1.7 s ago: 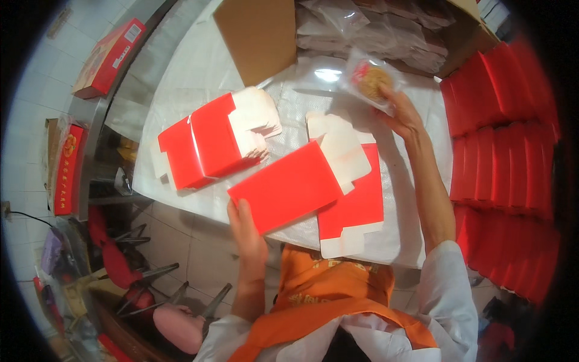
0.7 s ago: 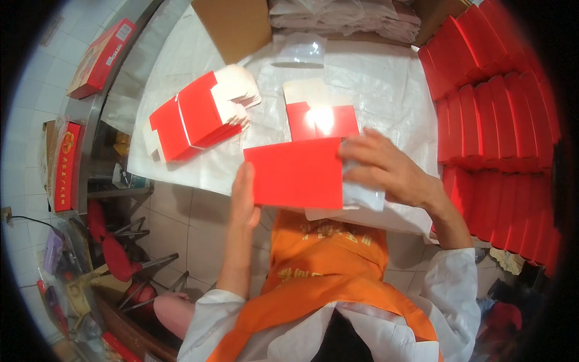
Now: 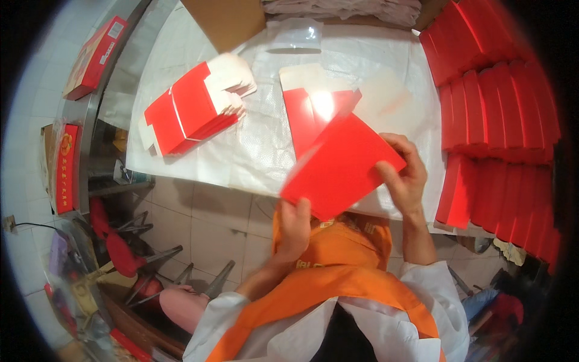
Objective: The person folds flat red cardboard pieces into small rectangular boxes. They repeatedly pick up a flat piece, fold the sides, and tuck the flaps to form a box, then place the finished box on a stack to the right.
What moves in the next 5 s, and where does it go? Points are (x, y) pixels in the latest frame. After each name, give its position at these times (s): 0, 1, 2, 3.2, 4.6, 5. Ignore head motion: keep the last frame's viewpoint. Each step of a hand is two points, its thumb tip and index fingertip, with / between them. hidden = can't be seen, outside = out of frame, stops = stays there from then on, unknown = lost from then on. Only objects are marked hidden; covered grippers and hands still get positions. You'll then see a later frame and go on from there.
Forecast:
red cardboard box: (342, 166) (352, 226) (352, 226) (471, 212) (471, 190) (471, 190)
red cardboard box: (312, 116) (312, 116) (312, 116) (312, 116) (334, 131) (338, 140)
left hand: (305, 198)/(295, 176) (336, 214)/(336, 209) (342, 210)/(343, 202) (358, 191)/(363, 186) (290, 144)/(299, 133) (294, 162)/(307, 148)
right hand: (372, 164)/(382, 136) (375, 208)/(374, 212) (371, 204)/(368, 202) (460, 247)/(454, 237) (378, 194)/(369, 183) (387, 191)/(375, 186)

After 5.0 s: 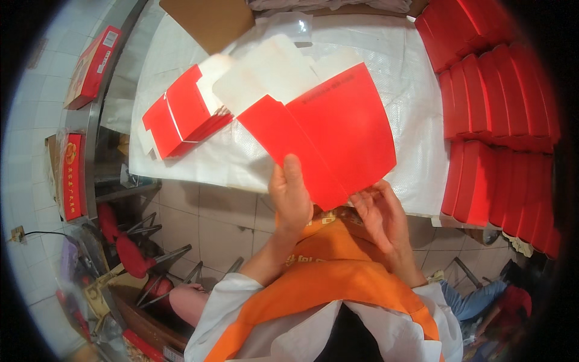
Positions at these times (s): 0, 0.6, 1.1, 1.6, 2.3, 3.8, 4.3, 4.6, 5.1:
red cardboard box: (321, 136) (358, 168) (329, 173) (345, 217) (344, 220) (325, 215) (266, 156) (262, 145) (285, 150)
wrapped mooncake: (289, 28) (289, 28) (289, 28) (289, 28) (289, 28) (289, 28) (275, 33) (327, 37) (324, 115)
left hand: (286, 159)/(299, 144) (351, 187)/(329, 153) (330, 186)/(317, 169) (337, 223)/(314, 182) (334, 210)/(332, 198) (332, 215)/(317, 191) (216, 168)/(222, 159) (215, 164)/(217, 156) (229, 161)/(240, 149)
right hand: (387, 185)/(373, 180) (367, 208)/(360, 188) (355, 263)/(344, 253) (368, 198)/(369, 173) (361, 203)/(373, 187) (340, 189)/(338, 189) (288, 47)/(277, 19) (343, 55)/(325, 19) (355, 140)/(312, 111)

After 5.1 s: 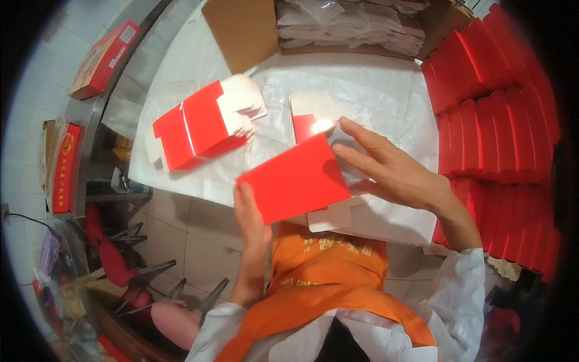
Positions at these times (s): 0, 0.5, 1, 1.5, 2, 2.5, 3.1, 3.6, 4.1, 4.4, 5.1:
red cardboard box: (295, 179) (357, 201) (348, 255) (341, 248) (334, 248) (339, 249) (463, 231) hidden hidden hidden (467, 207)
left hand: (240, 183)/(250, 173) (303, 221)/(295, 200) (336, 242)/(334, 224) (328, 239)/(324, 227) (324, 233)/(323, 225) (325, 237)/(324, 232) (372, 210)/(381, 201) (263, 254)/(267, 255) (275, 271)/(273, 277) (262, 264)/(260, 271) (236, 222)/(235, 227)
right hand: (367, 176)/(340, 148) (384, 197)/(393, 172) (363, 239)/(369, 239) (350, 241)/(364, 229) (354, 229)/(354, 226) (353, 242)/(354, 240) (473, 271)/(472, 260) (421, 250)/(414, 252) (454, 321)/(435, 315) (380, 124)/(358, 104) (379, 346)/outside

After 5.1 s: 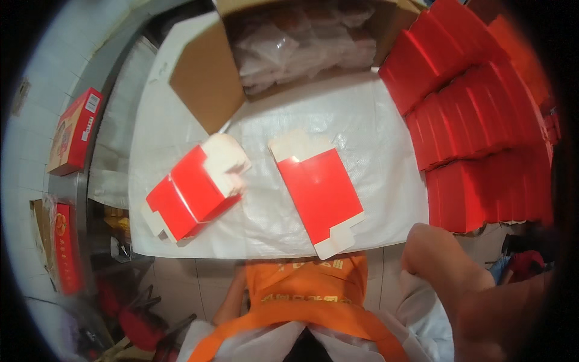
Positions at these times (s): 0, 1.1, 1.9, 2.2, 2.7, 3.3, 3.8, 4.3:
large cardboard carton: (289, 50) (298, 26) (242, 43) (242, 56) (257, 54) (257, 71) stops
wrapped mooncake: hidden hidden hidden hidden (272, 188) (272, 188) (283, 158) (276, 161)
wrapped mooncake: hidden hidden hidden hidden (342, 191) (342, 191) (360, 151) (368, 141)
left hand: (247, 265)/(247, 270) (207, 26)/(200, 21) (150, 80)/(142, 75) (155, 113)/(145, 110) (159, 59)/(151, 60) (203, 200)/(187, 178) (282, 179)/(292, 152) (308, 256)/(301, 233)
right hand: (408, 344)/(410, 357) (386, 38)/(399, 41) (360, 56)/(361, 52) (366, 95)/(367, 89) (359, 52)/(356, 51) (397, 149)/(401, 127) (359, 168)/(355, 143) (356, 249)/(360, 229)

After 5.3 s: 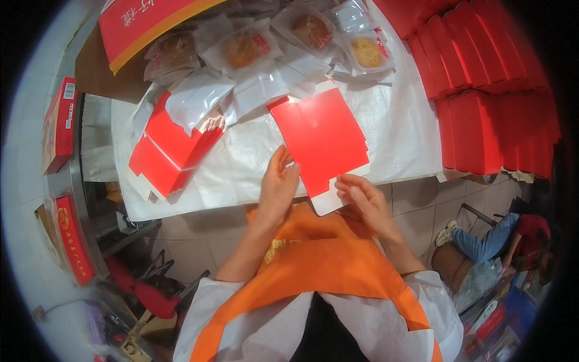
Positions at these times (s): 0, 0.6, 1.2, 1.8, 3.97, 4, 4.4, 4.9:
red cardboard box: (320, 142) (323, 164) (320, 145) (294, 183) (280, 177) (268, 165) (250, 138) (255, 132)
wrapped mooncake: (366, 52) (366, 52) (366, 52) (366, 52) (375, 53) (374, 54) (402, 53) (348, 105)
left hand: (296, 163)/(284, 148) (307, 181)/(314, 174) (303, 174)/(293, 156) (295, 203)/(279, 181) (248, 178)/(226, 150) (226, 165)/(202, 139) (195, 161)/(192, 151) (212, 154)/(201, 146)
right hand: (352, 188)/(342, 179) (370, 200)/(354, 198) (350, 190)/(336, 178) (364, 246)/(353, 231) (352, 83)/(365, 54) (361, 65)/(379, 33) (399, 51)/(406, 35) (376, 105)/(373, 72)

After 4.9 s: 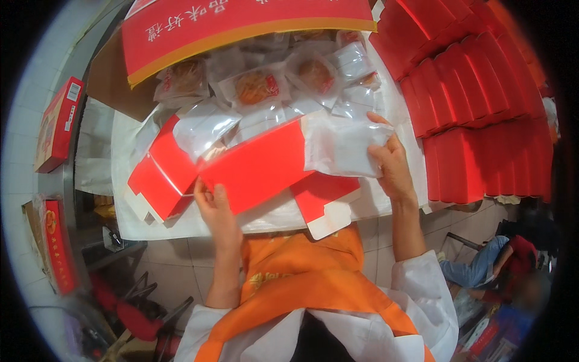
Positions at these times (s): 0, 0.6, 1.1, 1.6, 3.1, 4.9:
red cardboard box: (256, 166) (279, 170) (304, 183) (304, 248) (330, 242) (481, 167)
wrapped mooncake: (346, 147) (337, 155) hidden hidden hidden hidden
left hand: (217, 184)/(205, 175) (232, 183)/(220, 170) (259, 204)/(255, 187) (298, 237)/(299, 213) (295, 228)/(298, 222) (295, 194)/(281, 180)
right hand: (370, 147)/(369, 116) (341, 145)/(340, 122) (336, 188)/(345, 153) (323, 238)/(323, 228) (325, 234)/(328, 220) unknown

